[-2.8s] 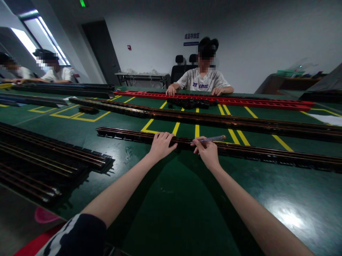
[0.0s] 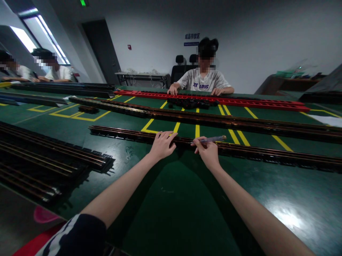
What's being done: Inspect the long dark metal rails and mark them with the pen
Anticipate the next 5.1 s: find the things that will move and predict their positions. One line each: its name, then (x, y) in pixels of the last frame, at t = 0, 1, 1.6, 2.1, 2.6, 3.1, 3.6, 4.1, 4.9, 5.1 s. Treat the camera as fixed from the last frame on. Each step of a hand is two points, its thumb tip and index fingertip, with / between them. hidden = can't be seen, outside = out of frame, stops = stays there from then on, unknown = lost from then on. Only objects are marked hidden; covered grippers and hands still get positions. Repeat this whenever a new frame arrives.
bunch of long dark metal rails: (214, 147) (213, 148) (212, 147) (211, 147) (209, 147) (206, 146) stops

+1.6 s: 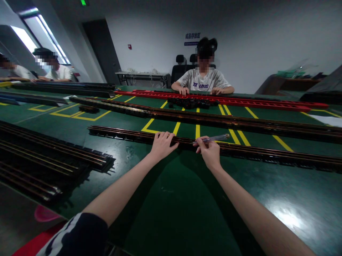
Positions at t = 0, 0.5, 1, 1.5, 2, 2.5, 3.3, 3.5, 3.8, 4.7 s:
bunch of long dark metal rails: (212, 147) (212, 147) (209, 147) (206, 146) (206, 146) (206, 147) (205, 146) (205, 146) (205, 146) (201, 145)
left hand: (178, 142)/(174, 137) (176, 141)/(175, 136) (173, 141)/(176, 136) (170, 140)/(176, 136) stops

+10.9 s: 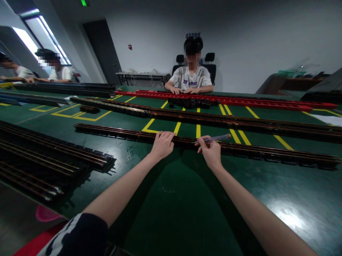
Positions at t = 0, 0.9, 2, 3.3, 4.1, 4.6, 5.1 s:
bunch of long dark metal rails: (192, 144) (190, 143) (189, 143) (186, 143) stops
left hand: (171, 141)/(176, 135) (179, 142)/(176, 137) (174, 140)/(176, 135) (171, 141)/(177, 136) stops

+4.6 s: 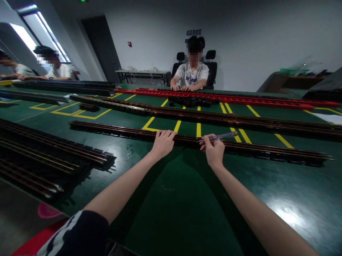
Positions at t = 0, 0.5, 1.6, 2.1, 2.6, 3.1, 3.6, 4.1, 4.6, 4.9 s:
bunch of long dark metal rails: (186, 141) (186, 141) (182, 140) (180, 141) (180, 140) (180, 140) (178, 140) stops
left hand: (171, 139)/(176, 134) (171, 139)/(177, 134) (170, 139)/(177, 133) (178, 142)/(177, 134) (178, 140)/(176, 134) (176, 140)/(176, 135) (174, 139)/(177, 134) stops
right hand: (203, 133)/(202, 140) (204, 133)/(203, 140) (200, 133)/(200, 140) (200, 134)/(199, 140) (200, 133)/(199, 140) (199, 134)/(198, 140) (197, 134)/(197, 141) stops

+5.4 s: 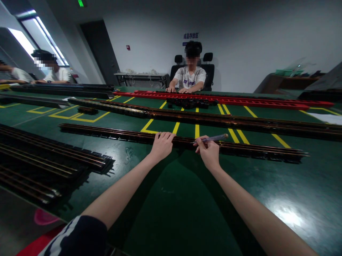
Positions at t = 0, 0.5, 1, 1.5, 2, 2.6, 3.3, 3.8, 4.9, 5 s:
bunch of long dark metal rails: (174, 141) (174, 141) (172, 141) (172, 141) (172, 141) (172, 141) (172, 141) (169, 140) (163, 140) (163, 140)
left hand: (170, 141)/(175, 136) (170, 141)/(175, 136) (169, 140)/(174, 135) (178, 144)/(176, 136) (179, 144)/(176, 136) (178, 144)/(176, 137) (178, 143)/(175, 137) (176, 142)/(174, 137) (170, 141)/(175, 136) (170, 141)/(175, 136)

